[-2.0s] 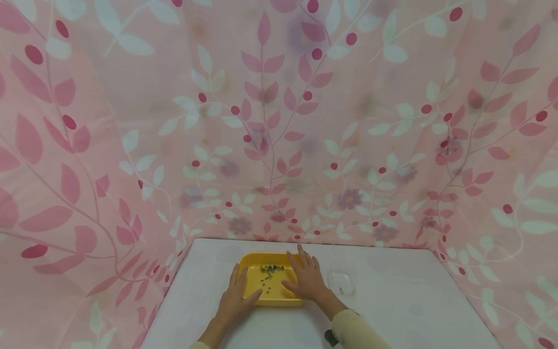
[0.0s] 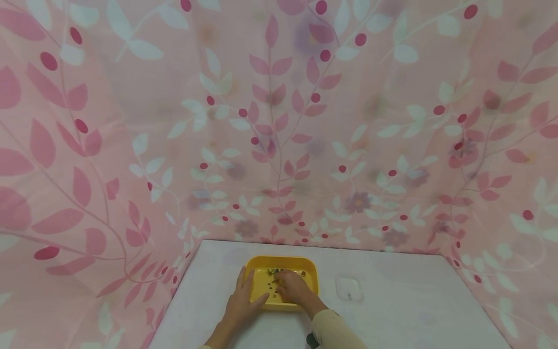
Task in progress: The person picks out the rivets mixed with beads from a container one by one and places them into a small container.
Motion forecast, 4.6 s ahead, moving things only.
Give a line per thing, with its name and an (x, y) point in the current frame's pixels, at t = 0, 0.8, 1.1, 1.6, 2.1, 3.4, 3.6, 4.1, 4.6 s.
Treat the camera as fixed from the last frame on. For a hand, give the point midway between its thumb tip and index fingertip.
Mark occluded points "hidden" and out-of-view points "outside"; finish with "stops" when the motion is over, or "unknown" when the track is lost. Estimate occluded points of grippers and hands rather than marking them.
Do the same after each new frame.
small metal rivet: hidden hidden (279, 284) (280, 285) (282, 285) (285, 274) (285, 272) (289, 267) (295, 265)
right hand: (273, 285) (276, 289) (277, 289) (278, 290) (279, 292) (285, 278) (285, 275) (287, 269) (293, 268)

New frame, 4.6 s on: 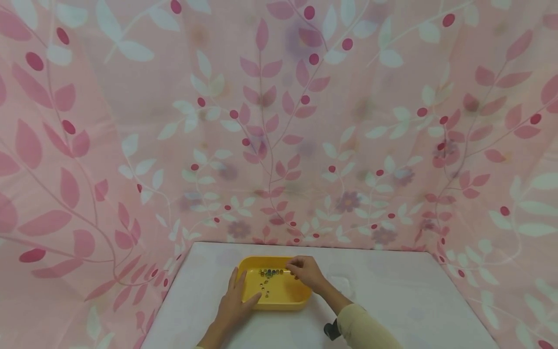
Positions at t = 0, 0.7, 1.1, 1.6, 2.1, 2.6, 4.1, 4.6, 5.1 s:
small metal rivet: (287, 265) (303, 264) (309, 265) (317, 263) (327, 264) (329, 266) (339, 267) (343, 266) (344, 270)
right hand: (285, 267) (302, 267) (308, 267) (317, 265) (327, 267) (328, 269) (339, 269) (342, 269) (344, 273)

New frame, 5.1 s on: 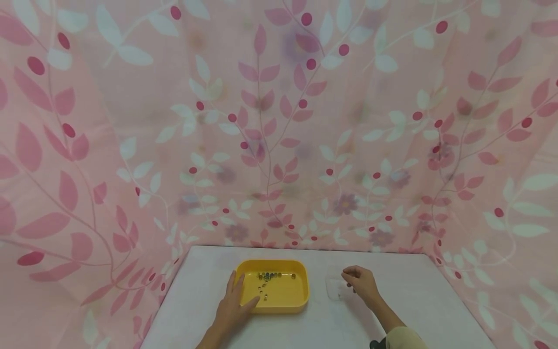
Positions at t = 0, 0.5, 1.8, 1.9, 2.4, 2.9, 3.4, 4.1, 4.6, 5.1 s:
right hand: (342, 275) (341, 277) (339, 265) (335, 263) (320, 264) (312, 267) (305, 270) (295, 274) (291, 276) (289, 276)

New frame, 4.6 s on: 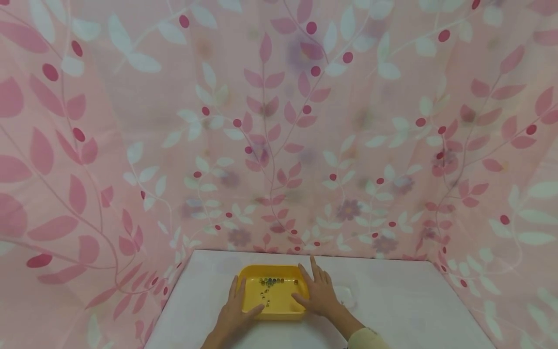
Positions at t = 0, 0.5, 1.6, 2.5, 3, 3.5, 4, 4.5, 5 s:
right hand: (294, 281) (292, 281) (274, 289) (267, 304) (264, 307) (266, 309) (264, 308) (267, 306) (269, 308)

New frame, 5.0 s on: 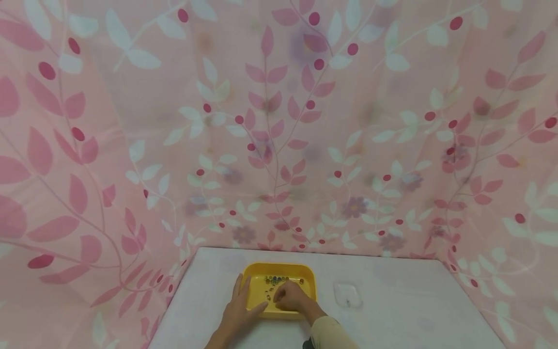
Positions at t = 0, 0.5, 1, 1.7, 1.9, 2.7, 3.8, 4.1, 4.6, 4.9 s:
small metal rivet: (275, 301) (275, 302) (276, 301) (277, 290) (276, 288) (285, 280) (306, 280) (310, 281) (318, 277) (327, 278)
right hand: (273, 306) (273, 306) (274, 303) (275, 294) (275, 292) (283, 282) (305, 282) (307, 282) (316, 279) (326, 278)

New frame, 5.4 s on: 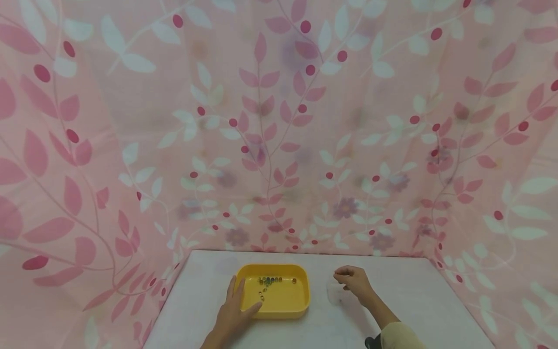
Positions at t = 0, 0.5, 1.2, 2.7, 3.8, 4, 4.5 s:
right hand: (333, 276) (337, 279) (338, 279) (336, 265) (301, 266) (299, 267) (288, 273)

